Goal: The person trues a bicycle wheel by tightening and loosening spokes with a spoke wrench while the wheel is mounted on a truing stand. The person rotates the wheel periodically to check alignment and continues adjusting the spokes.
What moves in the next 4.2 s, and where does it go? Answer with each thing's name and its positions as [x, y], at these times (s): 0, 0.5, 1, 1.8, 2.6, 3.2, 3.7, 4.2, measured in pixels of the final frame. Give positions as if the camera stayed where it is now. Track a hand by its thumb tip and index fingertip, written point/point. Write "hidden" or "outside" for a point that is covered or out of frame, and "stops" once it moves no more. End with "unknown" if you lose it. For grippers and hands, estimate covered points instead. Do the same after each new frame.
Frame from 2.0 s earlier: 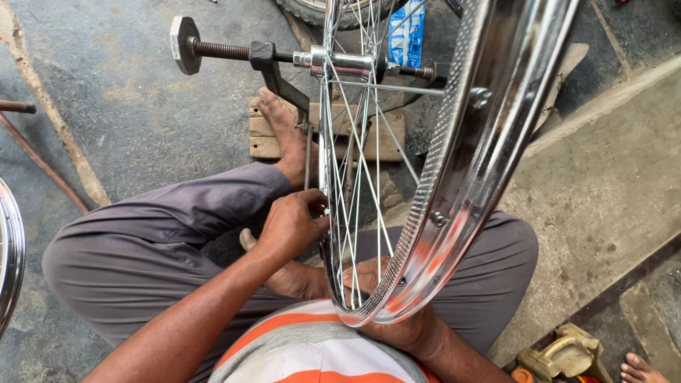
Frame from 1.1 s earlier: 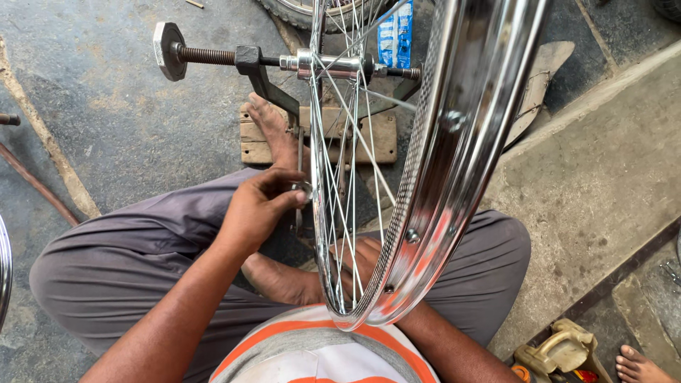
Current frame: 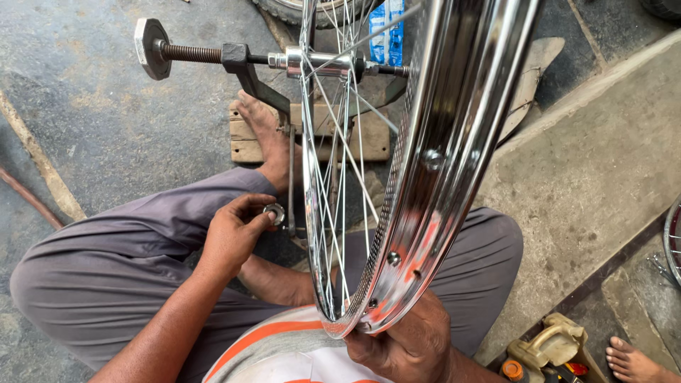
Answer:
small round metal spoke wrench: [273, 215] [281, 212] [306, 213] [308, 213] [307, 206] [310, 205] [315, 221] [310, 216]
left hand: [273, 214]/[275, 200] [279, 215]/[282, 199] [306, 219]/[302, 201] [315, 221]/[306, 208] [310, 208]/[313, 196] [316, 212]/[325, 207] [319, 233]/[329, 215] [325, 227]/[317, 212]
right hand: [344, 338]/[350, 308] [326, 314]/[326, 286] [328, 315]/[332, 280] [326, 317]/[334, 288] [327, 318]/[331, 290] [325, 320]/[327, 292] [327, 323]/[329, 290] [325, 318]/[328, 287]

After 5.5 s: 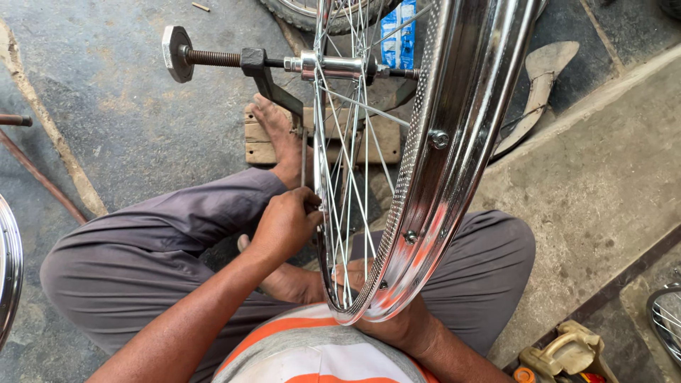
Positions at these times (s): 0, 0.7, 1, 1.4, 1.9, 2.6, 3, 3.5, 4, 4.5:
chrome spoked bicycle wheel: [415, 149] [427, 150] [415, 148] [414, 147] [416, 148] [401, 150] [405, 151] stops
small round metal spoke wrench: [318, 210] [321, 216] [321, 206] [320, 204] [324, 230] [325, 224] [333, 257] [328, 231] [336, 269] [327, 242]
left hand: [319, 216]/[314, 203] [321, 227]/[338, 218] [321, 218]/[335, 212] [320, 206]/[326, 192] [323, 239]/[344, 229] [341, 225]/[329, 202] [326, 267]/[347, 253] [338, 231]/[319, 215] [323, 268]/[352, 264] [326, 254]/[343, 243]
right hand: [336, 312]/[338, 285] [337, 315]/[341, 291] [336, 314]/[340, 295] [337, 313]/[340, 294] [342, 319]/[350, 296] [334, 298]/[339, 277] [348, 325]/[352, 301] [338, 310]/[344, 286] [364, 326]/[361, 296] [340, 322]/[350, 287]

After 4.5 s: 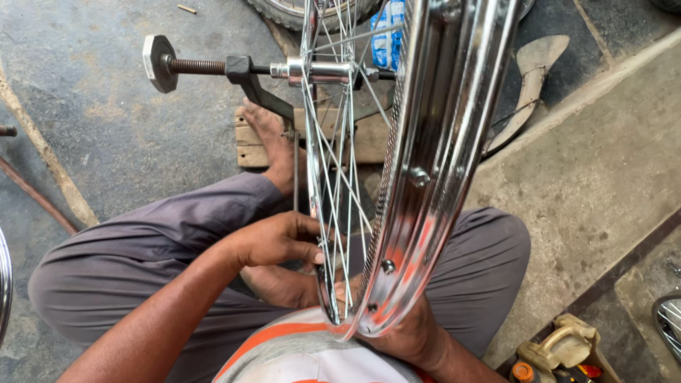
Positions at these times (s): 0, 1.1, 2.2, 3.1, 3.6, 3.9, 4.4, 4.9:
chrome spoked bicycle wheel: [400, 154] [419, 149] [408, 147] [413, 148] [407, 148] [408, 148] [411, 148] [413, 148]
small round metal spoke wrench: [322, 245] [317, 217] [316, 218] [317, 227] [297, 198] [314, 212] stops
left hand: [322, 257]/[339, 245] [319, 225]/[314, 210] [311, 217]/[315, 209] [316, 235]/[322, 219] [299, 199]/[301, 188] [313, 218]/[315, 205] [321, 224]/[315, 209] [315, 222]/[323, 201]

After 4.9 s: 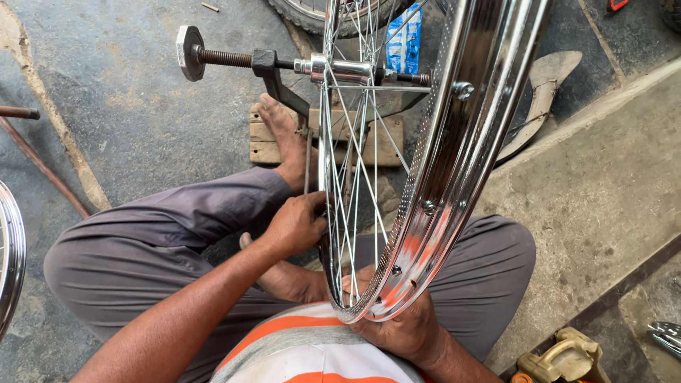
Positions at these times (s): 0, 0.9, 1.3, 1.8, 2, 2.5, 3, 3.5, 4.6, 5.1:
small round metal spoke wrench: [322, 213] [322, 210] [321, 211] [324, 216] [326, 219] [328, 218] [327, 210] [332, 254] [328, 207] [344, 198]
left hand: [322, 219]/[331, 200] [321, 218]/[323, 208] [326, 222]/[321, 207] [331, 228]/[313, 203] [319, 235]/[311, 207] [324, 293]/[324, 273] [322, 289]/[323, 269] [338, 329]/[333, 299] [335, 316]/[328, 282] [316, 274]/[318, 240]
right hand: [340, 317]/[347, 294] [341, 316]/[347, 292] [343, 316]/[348, 294] [327, 228]/[322, 209] [325, 232]/[320, 213] [319, 231]/[324, 211] [313, 221]/[324, 202] [341, 257]/[315, 245] [324, 214]/[323, 194] [340, 199]/[344, 182]

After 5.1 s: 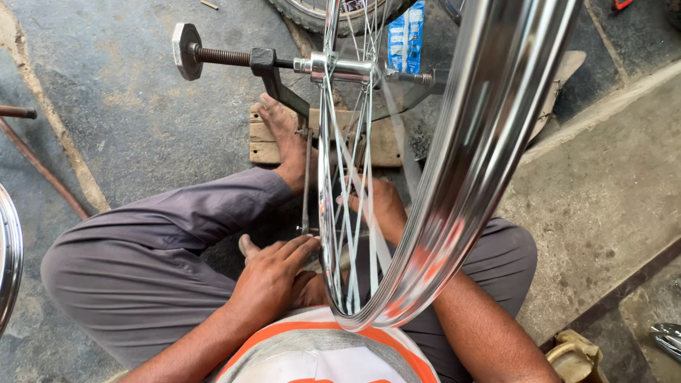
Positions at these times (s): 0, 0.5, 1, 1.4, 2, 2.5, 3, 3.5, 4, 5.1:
small round metal spoke wrench: [344, 199] [349, 192] [346, 191] [353, 190] [333, 220] [333, 230] [327, 229] [337, 210] [325, 220] [330, 254]
left hand: [316, 275]/[318, 242] [324, 287]/[325, 266] [335, 340]/[319, 296] [335, 324]/[329, 298] [324, 300]/[327, 278] [324, 297]/[327, 276] [327, 309]/[329, 284] [331, 314]/[331, 286] [331, 312]/[332, 287] [343, 339]/[336, 308]
right hand: [340, 199]/[344, 183] [338, 198]/[344, 178] [341, 196]/[350, 177] [345, 200]/[352, 184] [332, 230]/[335, 214] [327, 233]/[336, 219] [332, 237]/[320, 230] [338, 212]/[337, 203] [329, 221]/[321, 211] [335, 254]/[319, 244]

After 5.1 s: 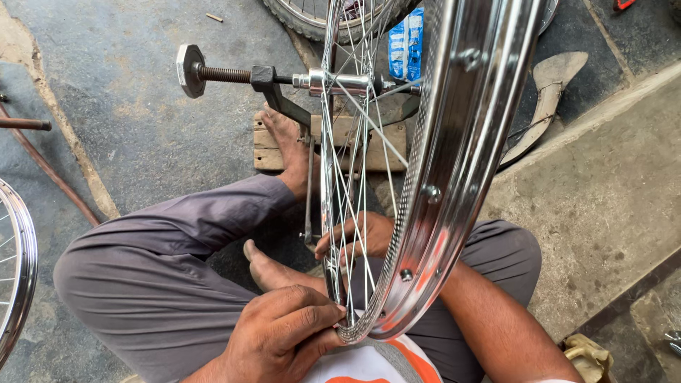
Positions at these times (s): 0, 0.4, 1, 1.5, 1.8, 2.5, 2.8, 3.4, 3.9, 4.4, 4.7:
small round metal spoke wrench: [333, 259] [331, 227] [334, 262] [334, 233] [331, 221] [340, 219] [335, 224] [330, 235] [332, 217] stops
left hand: [346, 343]/[338, 312] [332, 320]/[332, 295] [356, 343]/[342, 314] [340, 329]/[335, 300] [335, 324]/[332, 298] [340, 335]/[337, 304] [342, 338]/[337, 305] [323, 295]/[322, 266] [328, 302]/[327, 272] stops
right hand: [338, 258]/[322, 249] [312, 242]/[325, 222] [343, 270]/[322, 257] [314, 253]/[328, 228] [337, 221]/[333, 209] [335, 228]/[339, 213] [332, 232]/[335, 217] [334, 238]/[325, 232] [337, 217]/[335, 207] [334, 228]/[326, 218] [317, 229]/[329, 214]

